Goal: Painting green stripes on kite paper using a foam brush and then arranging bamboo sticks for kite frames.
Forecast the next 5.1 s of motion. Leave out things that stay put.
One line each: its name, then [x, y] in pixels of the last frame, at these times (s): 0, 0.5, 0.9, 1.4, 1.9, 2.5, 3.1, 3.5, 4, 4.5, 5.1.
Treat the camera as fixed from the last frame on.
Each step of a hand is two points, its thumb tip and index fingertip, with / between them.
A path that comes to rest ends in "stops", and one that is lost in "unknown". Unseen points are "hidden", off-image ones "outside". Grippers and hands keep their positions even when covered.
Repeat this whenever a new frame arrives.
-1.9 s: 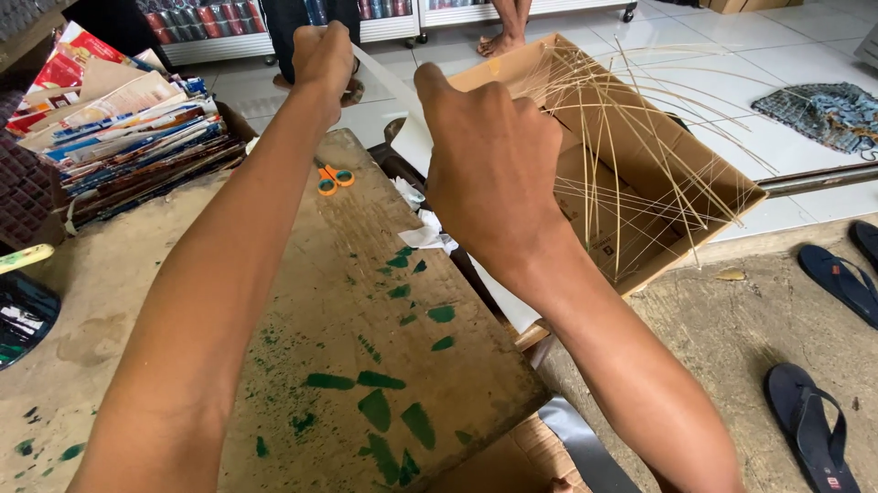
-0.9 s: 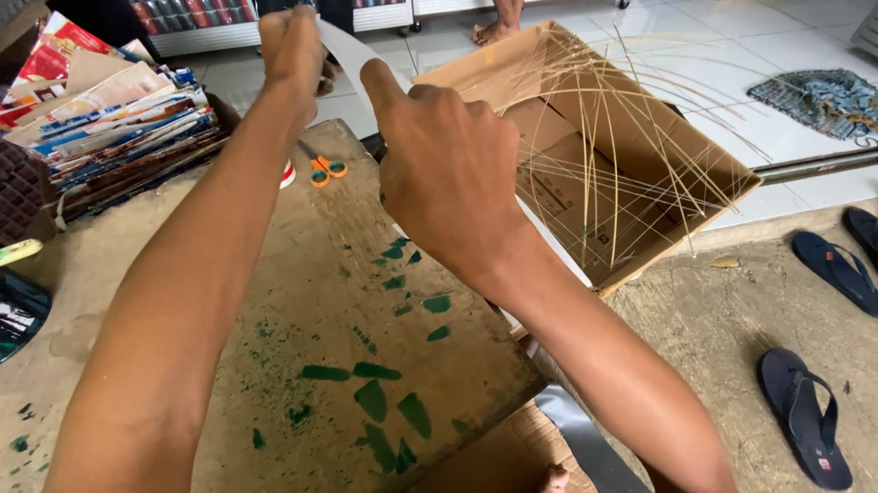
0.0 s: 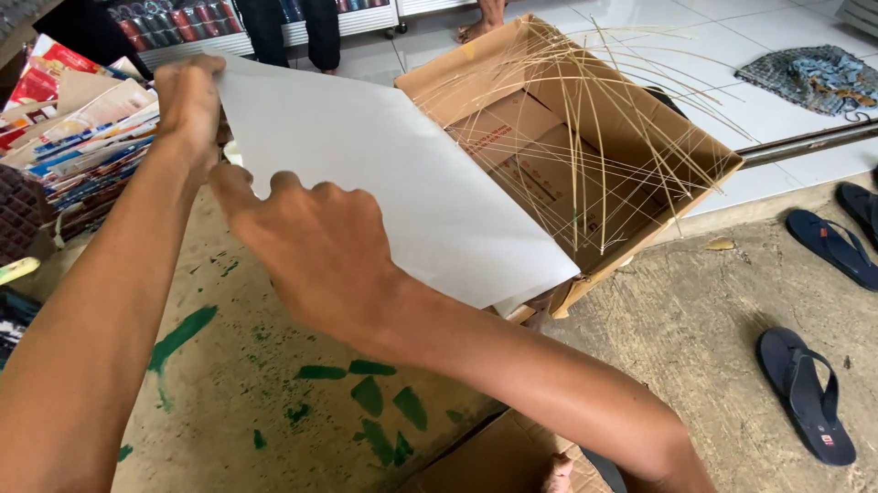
translucent white kite paper sheet: [391, 185] [364, 217] [358, 251] [342, 311] [336, 329] [255, 387] [249, 394] [247, 394] [238, 397] [225, 401] [225, 401]
left hand: [220, 63]/[217, 71] [172, 142]/[190, 135] [160, 202]/[184, 200] [143, 271]/[155, 279] [119, 301]/[124, 295] [76, 321]/[78, 313] [54, 340]/[46, 327] [53, 347]/[44, 334] [45, 350]/[35, 335] [171, 332]/[150, 300] [237, 310]/[218, 273]
right hand: [320, 242]/[246, 174] [272, 323]/[184, 273] [275, 398]/[191, 367] [220, 474]/[157, 459] [110, 448]/[100, 423] [219, 340]/[222, 292] [224, 344]/[226, 298] [226, 346]/[225, 300] [220, 350]/[217, 304] [215, 346]/[213, 301] [236, 294]/[238, 253]

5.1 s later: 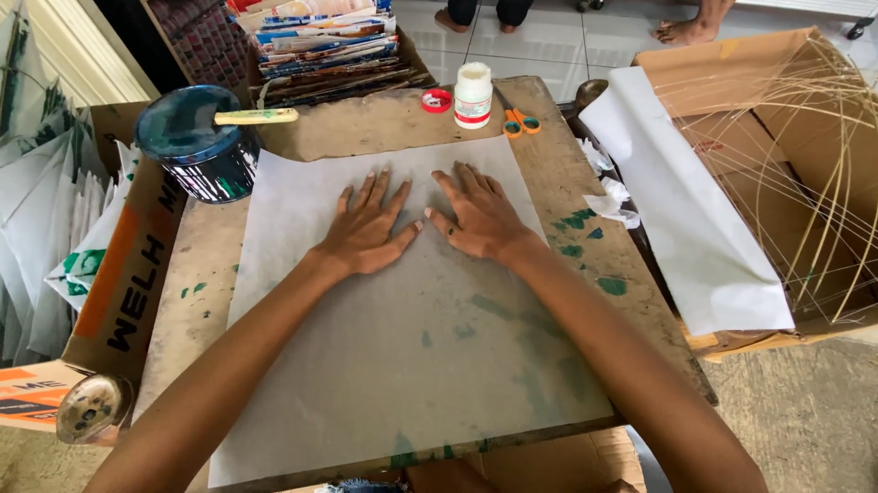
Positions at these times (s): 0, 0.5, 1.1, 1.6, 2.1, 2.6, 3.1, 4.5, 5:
left hand: [422, 224]/[410, 184] [406, 219]/[380, 179] [387, 203]/[369, 170] [346, 205]/[313, 170] [383, 213]/[355, 173] [353, 207]/[318, 170] [351, 206]/[316, 172] [422, 279]/[405, 220] [372, 291]/[346, 237]
right hand: [426, 210]/[434, 174] [439, 200]/[451, 162] [414, 192]/[423, 150] [431, 184]/[445, 147] [407, 198]/[421, 160] [429, 187]/[448, 152] [435, 180]/[461, 143] [425, 238]/[421, 197] [463, 248]/[464, 209]

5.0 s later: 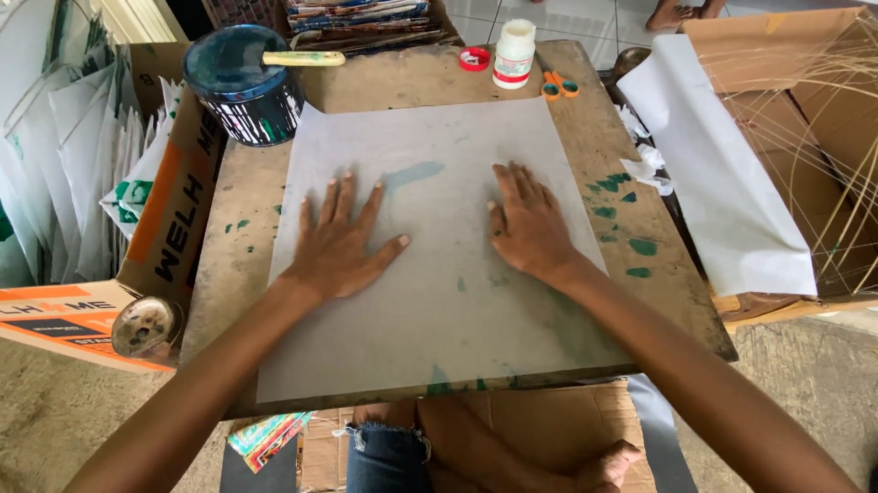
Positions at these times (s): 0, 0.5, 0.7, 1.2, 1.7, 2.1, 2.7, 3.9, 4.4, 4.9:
left hand: [408, 238]/[382, 186] [456, 273]/[432, 214] [435, 273]/[405, 214] [446, 293]/[427, 233] [433, 310]/[410, 246] [439, 323]/[422, 254] [457, 299]/[437, 229] [439, 269]/[417, 211] [458, 245]/[431, 191] [457, 186]/[440, 142]
right hand: [494, 205]/[497, 168] [465, 231]/[482, 185] [506, 212]/[534, 172] [447, 272]/[447, 221] [461, 282]/[475, 224] [455, 298]/[470, 236] [479, 257]/[494, 198] [512, 218]/[524, 169] [491, 207]/[496, 161] [476, 153]/[480, 113]

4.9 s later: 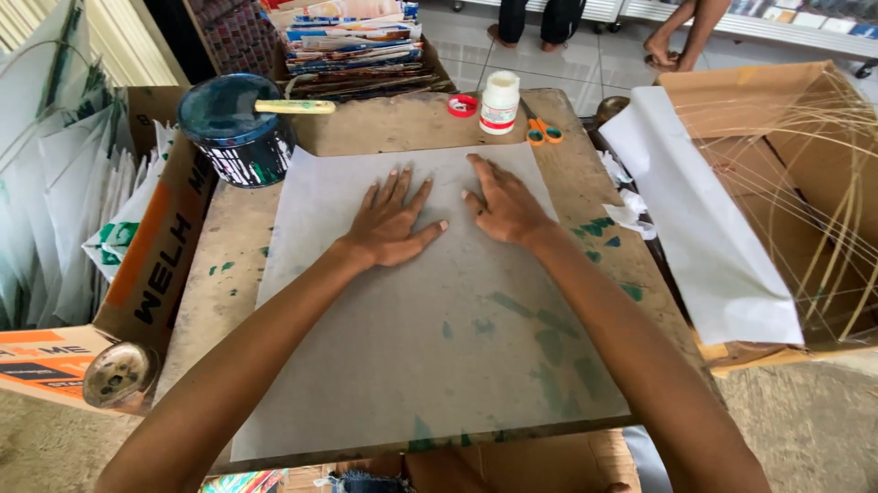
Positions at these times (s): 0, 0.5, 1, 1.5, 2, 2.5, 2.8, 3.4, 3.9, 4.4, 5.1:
left hand: [446, 227]/[430, 183] [401, 204]/[380, 168] [400, 254]/[380, 207] [394, 249]/[374, 205] [394, 250]/[374, 204] [397, 214]/[374, 174] [368, 220]/[341, 182] [389, 324]/[373, 263] [393, 391]/[368, 267] [364, 412]/[356, 284] [350, 383]/[348, 287]
right hand: [466, 194]/[470, 155] [488, 175]/[491, 133] [440, 204]/[448, 162] [501, 173]/[514, 135] [470, 170]/[485, 128] [446, 183]/[455, 142] [434, 210]/[443, 169] [383, 299]/[378, 252] [391, 348]/[417, 275] [440, 345]/[469, 278] [470, 335]/[494, 272]

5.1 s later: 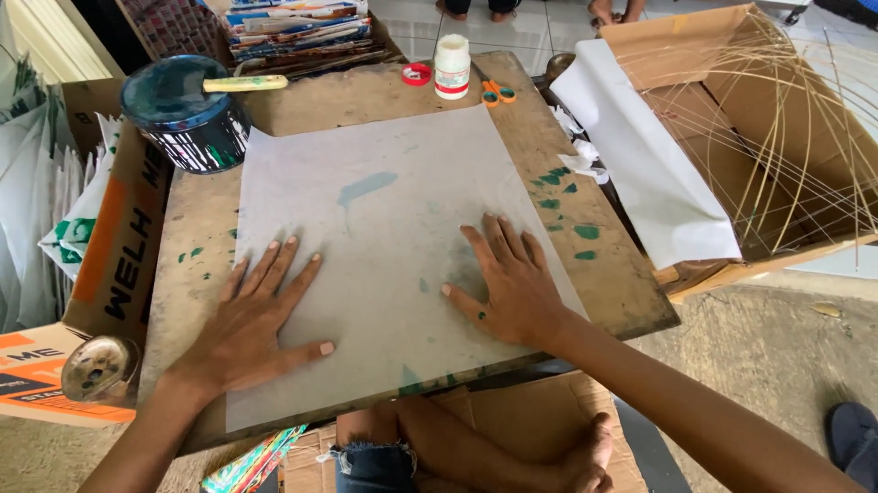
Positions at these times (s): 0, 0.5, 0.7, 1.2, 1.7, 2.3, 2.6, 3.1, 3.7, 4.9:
bunch of bamboo kite frames: [768, 144] [768, 144] [768, 144] [768, 144] [768, 144] [768, 144] [768, 144] [768, 144] [759, 134] [776, 123]
left hand: [335, 348]/[323, 258] [334, 349]/[322, 254] [335, 348]/[320, 256] [336, 347]/[320, 254] [329, 354]/[321, 257] [411, 247]/[405, 221] [478, 195]/[478, 193] [672, 131]/[672, 121] [754, 140]/[751, 139] [788, 112]/[787, 118]
right hand: [445, 287]/[462, 227] [446, 291]/[459, 230] [440, 287]/[456, 221] [424, 279]/[435, 219] [435, 269]/[439, 211] [470, 219]/[464, 183] [526, 186]/[517, 161] [731, 126]/[742, 98] [779, 137]/[784, 122] [825, 137]/[847, 118]

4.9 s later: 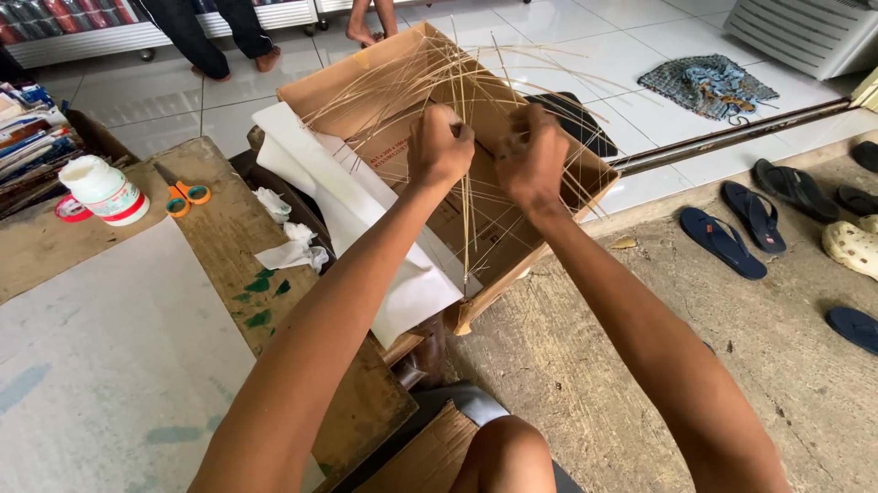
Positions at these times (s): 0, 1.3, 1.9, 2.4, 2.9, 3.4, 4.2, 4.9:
single bamboo kite frame: hidden [546, 137] [545, 115] [598, 101] [639, 82] [550, 83] [457, 122] [451, 129]
bunch of bamboo kite frames: [469, 137] [457, 120] [461, 108] [455, 108] [471, 129] [469, 127] [460, 149] [460, 149]
left hand: [462, 131]/[467, 135] [458, 119]/[458, 116] [461, 105]/[463, 96] [435, 80]/[438, 77] [453, 124]/[455, 120] [464, 133]/[457, 136] [429, 137]/[434, 138] [428, 146]/[434, 141]
right hand: [503, 143]/[508, 123] [528, 132]/[538, 110] [521, 116]/[534, 92] [600, 86]/[620, 72] [652, 70]/[670, 57] [568, 78]/[565, 44] [522, 120]/[502, 99] [509, 112]/[485, 84]

